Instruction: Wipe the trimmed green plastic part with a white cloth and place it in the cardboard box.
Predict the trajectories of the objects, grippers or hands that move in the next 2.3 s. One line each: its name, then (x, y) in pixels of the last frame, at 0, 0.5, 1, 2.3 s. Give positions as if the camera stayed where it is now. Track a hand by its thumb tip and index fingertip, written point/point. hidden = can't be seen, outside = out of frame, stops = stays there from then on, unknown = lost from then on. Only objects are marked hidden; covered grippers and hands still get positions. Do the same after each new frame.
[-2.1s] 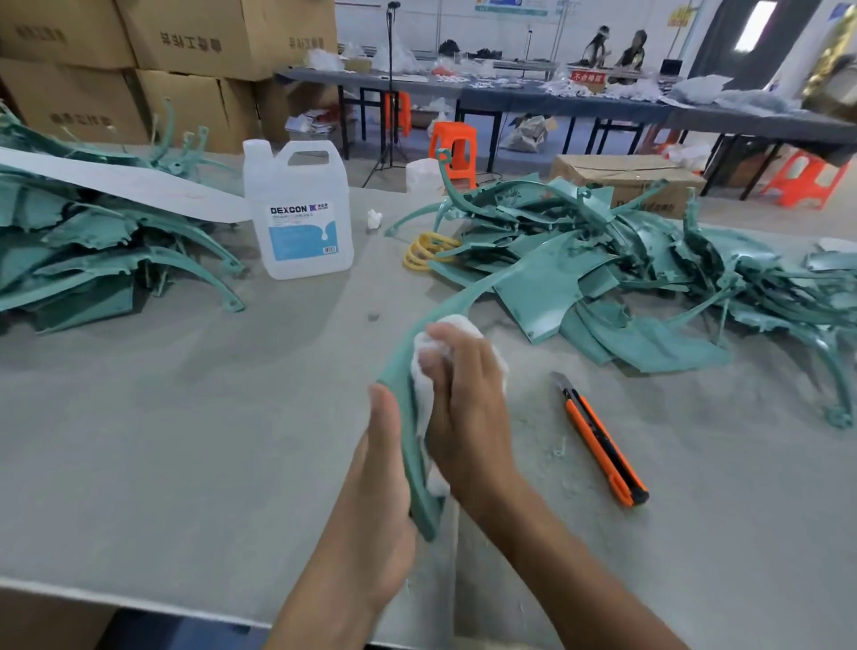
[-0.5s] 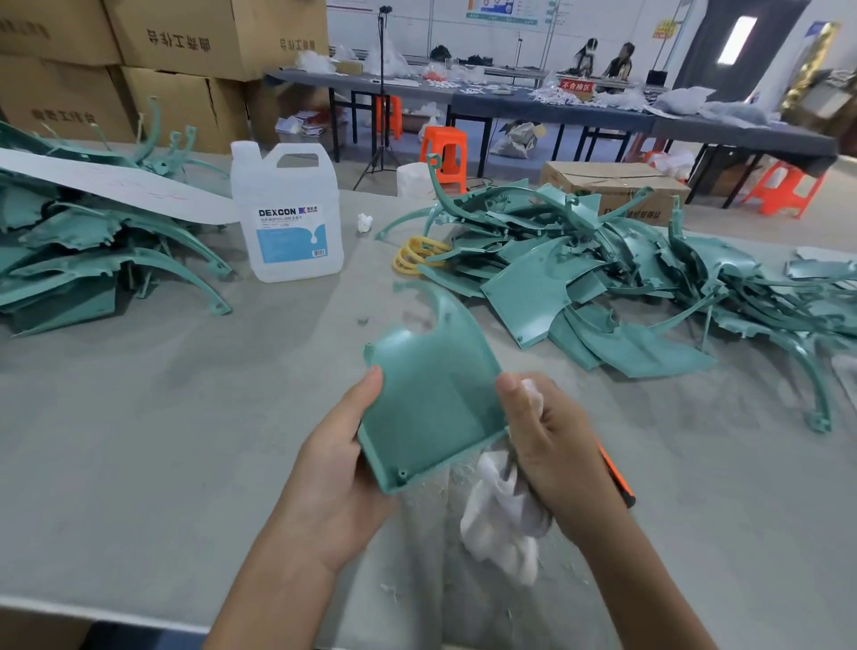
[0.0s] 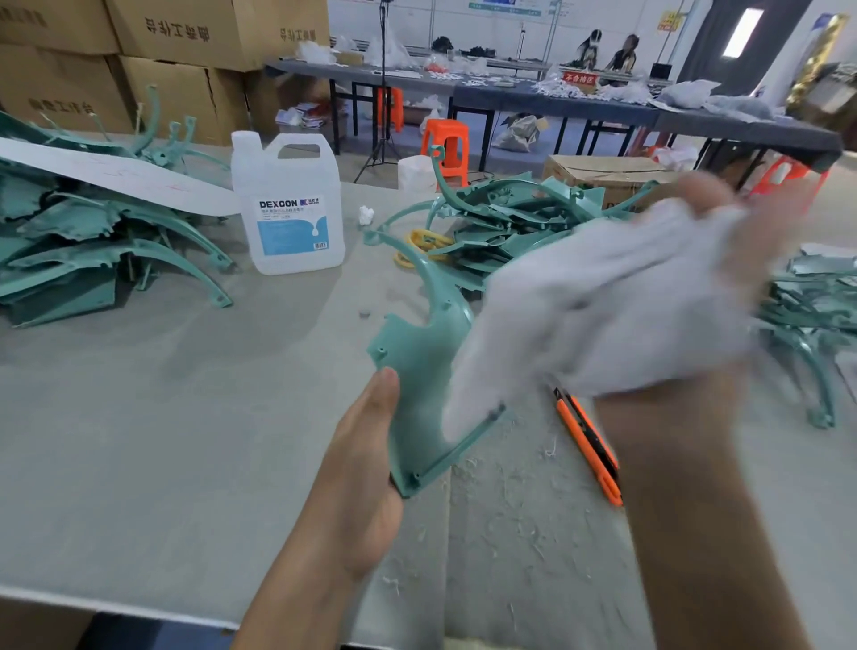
green plastic part with curved arm: (426, 382) (416, 386) (439, 433) (407, 409)
white cloth: (469, 437) (435, 381) (475, 349) (479, 431)
left hand: (394, 371)/(435, 343) (396, 379)/(455, 365) (423, 439)/(460, 426) (350, 393)/(419, 383)

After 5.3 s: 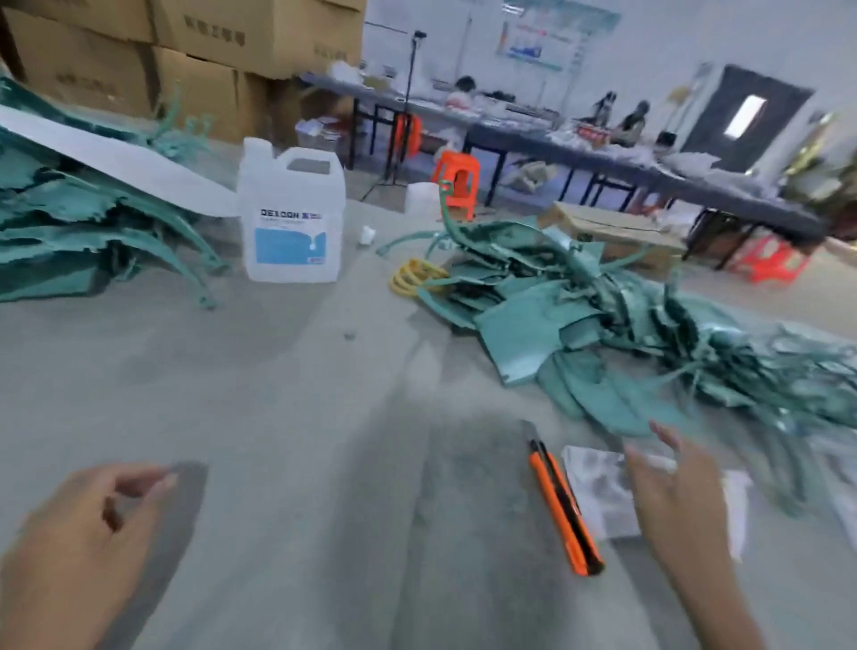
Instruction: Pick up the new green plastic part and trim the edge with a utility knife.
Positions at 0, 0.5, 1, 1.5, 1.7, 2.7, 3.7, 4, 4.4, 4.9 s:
green plastic part with curved arm: (525, 327) (533, 323) (477, 410) (372, 467) (365, 463) (363, 466) (352, 489) (321, 532) (360, 540) (384, 497)
orange and black utility knife: (562, 504) (562, 504) (562, 504) (561, 483) (559, 483) (414, 487) (436, 478) (458, 493) (451, 496) (457, 487)
left hand: (164, 493)/(170, 471) (357, 492)/(362, 473) (440, 544)/(435, 418) (359, 477)/(363, 463) (354, 466)/(347, 430) (350, 486)/(360, 427) (332, 490)/(325, 441) (260, 478)/(286, 468) (372, 578)/(324, 491) (422, 519)/(367, 435)
right hand: (632, 446)/(649, 436) (533, 353)/(546, 362) (485, 429)/(479, 429) (563, 516)/(576, 501) (565, 508)/(581, 493) (422, 514)/(414, 473) (440, 512)/(443, 467) (466, 528)/(468, 480) (459, 532)/(457, 489) (468, 516)/(465, 458)

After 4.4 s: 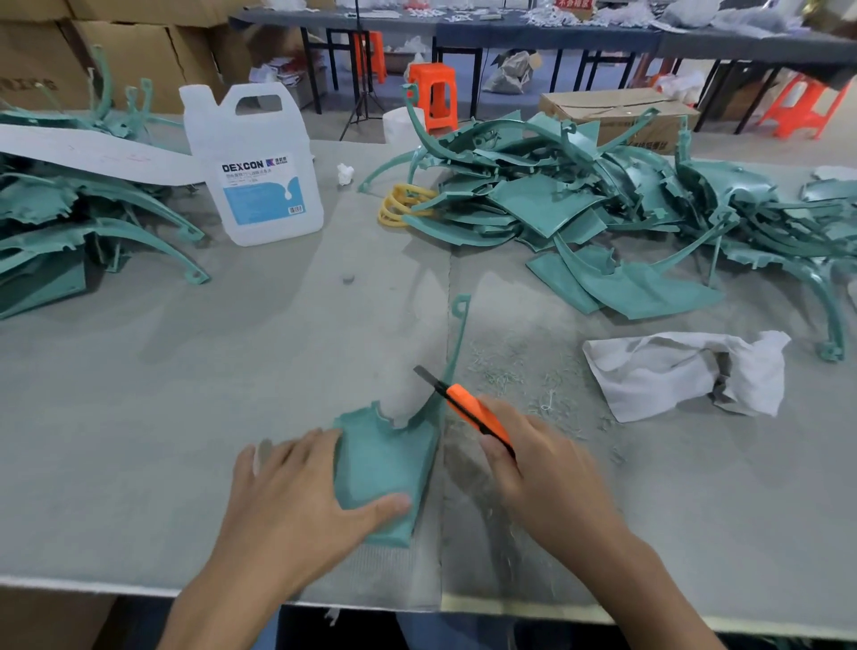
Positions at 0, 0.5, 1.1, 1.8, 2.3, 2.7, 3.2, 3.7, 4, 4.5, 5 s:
green plastic part with curved arm: (386, 462) (404, 421) (403, 421) (404, 419) (405, 420) (405, 417) (405, 416) (407, 415) (400, 422) (290, 464) (284, 434)
orange and black utility knife: (469, 407) (472, 398) (468, 397) (491, 307) (480, 350) (477, 356) (485, 324) (509, 269) (551, 258) (495, 339) (531, 387)
left hand: (405, 493)/(348, 428) (446, 435)/(379, 371) (444, 434)/(379, 367) (442, 434)/(379, 366) (441, 431)/(379, 365) (442, 431)/(379, 365) (443, 432)/(381, 365) (443, 431)/(382, 367) (429, 460)/(387, 371) (457, 393)/(449, 374) (426, 399)/(438, 388)
right hand: (482, 438)/(474, 400) (488, 423)/(475, 370) (490, 413)/(474, 364) (509, 322)/(491, 287) (495, 361)/(478, 331) (497, 369)/(475, 332) (504, 340)/(482, 304) (535, 301)/(519, 256) (519, 296)/(555, 315) (480, 368)/(483, 378) (537, 410)/(536, 363)

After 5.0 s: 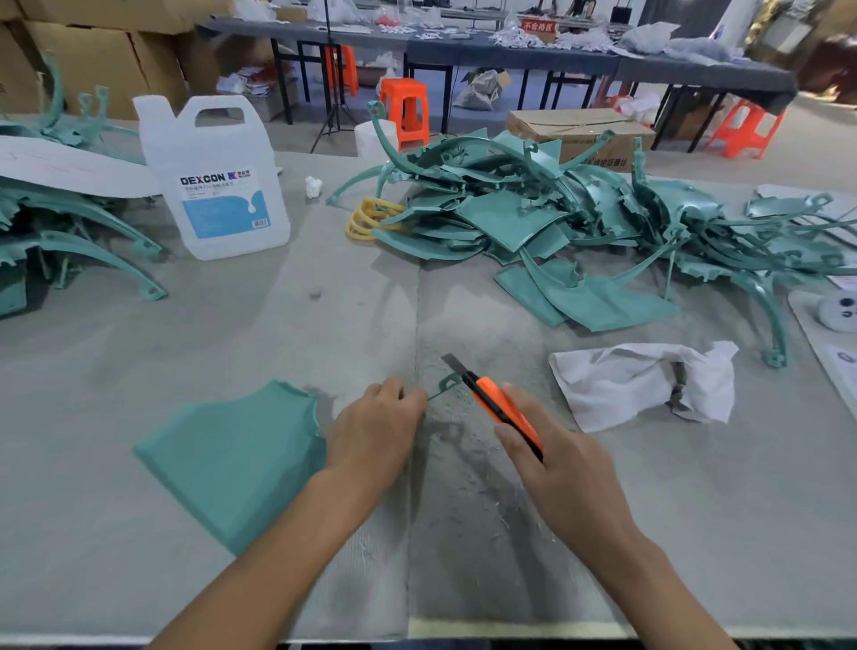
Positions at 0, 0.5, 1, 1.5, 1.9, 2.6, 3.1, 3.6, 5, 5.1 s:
green plastic part with curved arm: (244, 458) (253, 463) (254, 463) (256, 464) (259, 462) (253, 452) (345, 433) (357, 391) (380, 367) (379, 367)
orange and black utility knife: (497, 403) (486, 420) (544, 416) (503, 424) (514, 441) (532, 387) (530, 361) (480, 356) (443, 357) (436, 362)
left hand: (394, 417)/(406, 405) (385, 460)/(404, 442) (382, 460)/(404, 445) (381, 454)/(404, 439) (379, 467)/(403, 448) (424, 419)/(433, 420) (354, 345)/(324, 379) (337, 371)/(337, 352) (357, 347)/(360, 325) (356, 346)/(359, 324)
right hand: (503, 427)/(502, 379) (492, 442)/(484, 389) (541, 431)/(531, 396) (518, 437)/(501, 406) (529, 437)/(507, 422) (517, 410)/(523, 419) (491, 400)/(511, 388) (488, 378)/(493, 389) (460, 372)/(469, 386) (459, 374)/(465, 387)

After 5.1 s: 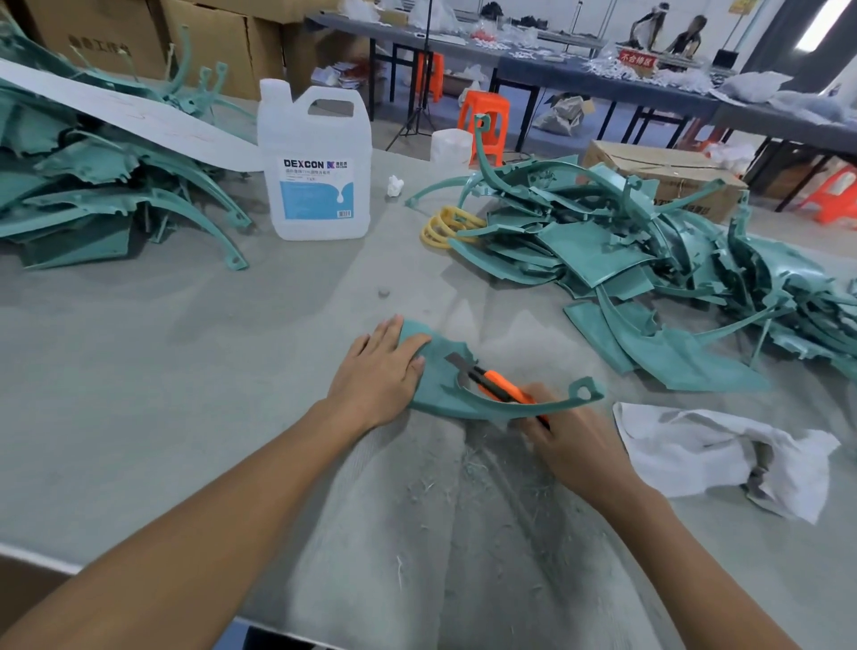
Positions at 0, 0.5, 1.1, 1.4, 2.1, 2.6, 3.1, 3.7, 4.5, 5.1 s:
orange and black utility knife: (498, 387) (511, 384) (505, 396) (505, 392) (522, 402) (520, 406) (533, 402) (531, 411) (525, 400) (526, 398)
left hand: (418, 353)/(423, 331) (417, 352)/(407, 323) (416, 353)/(409, 324) (416, 354)/(409, 325) (424, 363)/(426, 335) (430, 362)/(440, 335) (427, 358)/(441, 335) (424, 357)/(439, 336) stops
right hand: (520, 405)/(524, 420) (528, 407)/(527, 412) (529, 410)/(526, 411) (533, 410)/(528, 402) (536, 419)/(538, 428) (537, 422)/(544, 426) (545, 421)/(547, 422) (546, 428)/(546, 431) (541, 407)/(542, 416) (542, 404)/(544, 411)

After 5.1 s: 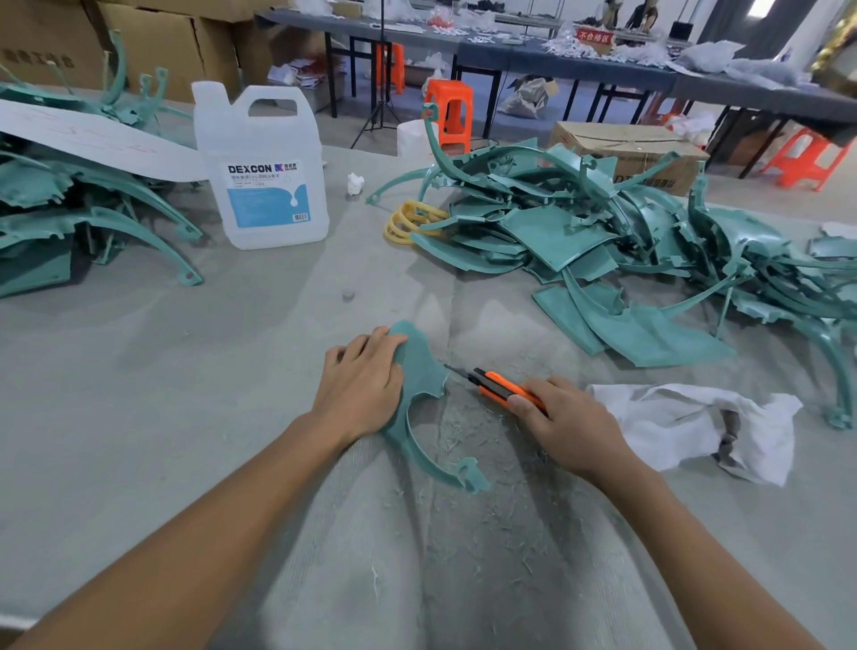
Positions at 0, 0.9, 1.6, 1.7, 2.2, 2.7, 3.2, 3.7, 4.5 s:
green plastic part with curved arm: (412, 377) (424, 384) (457, 415) (442, 410) (424, 377) (411, 358) (422, 366) (421, 367) (406, 372)
orange and black utility knife: (498, 389) (518, 374) (529, 371) (527, 370) (516, 403) (457, 433) (531, 358) (549, 364) (484, 385)
left hand: (393, 360)/(401, 338) (395, 444)/(371, 423) (506, 509)/(503, 427) (476, 476)/(460, 390) (411, 412)/(410, 367) (392, 391)/(402, 365) (394, 401)/(408, 368) (393, 398)/(403, 365) (391, 403)/(397, 374)
right hand: (513, 392)/(518, 399) (535, 385)/(537, 406) (545, 382)/(544, 399) (542, 385)/(543, 401) (532, 434)/(521, 434) (478, 470)/(475, 467) (539, 378)/(546, 378) (551, 382)/(555, 387) (493, 411)/(490, 414)

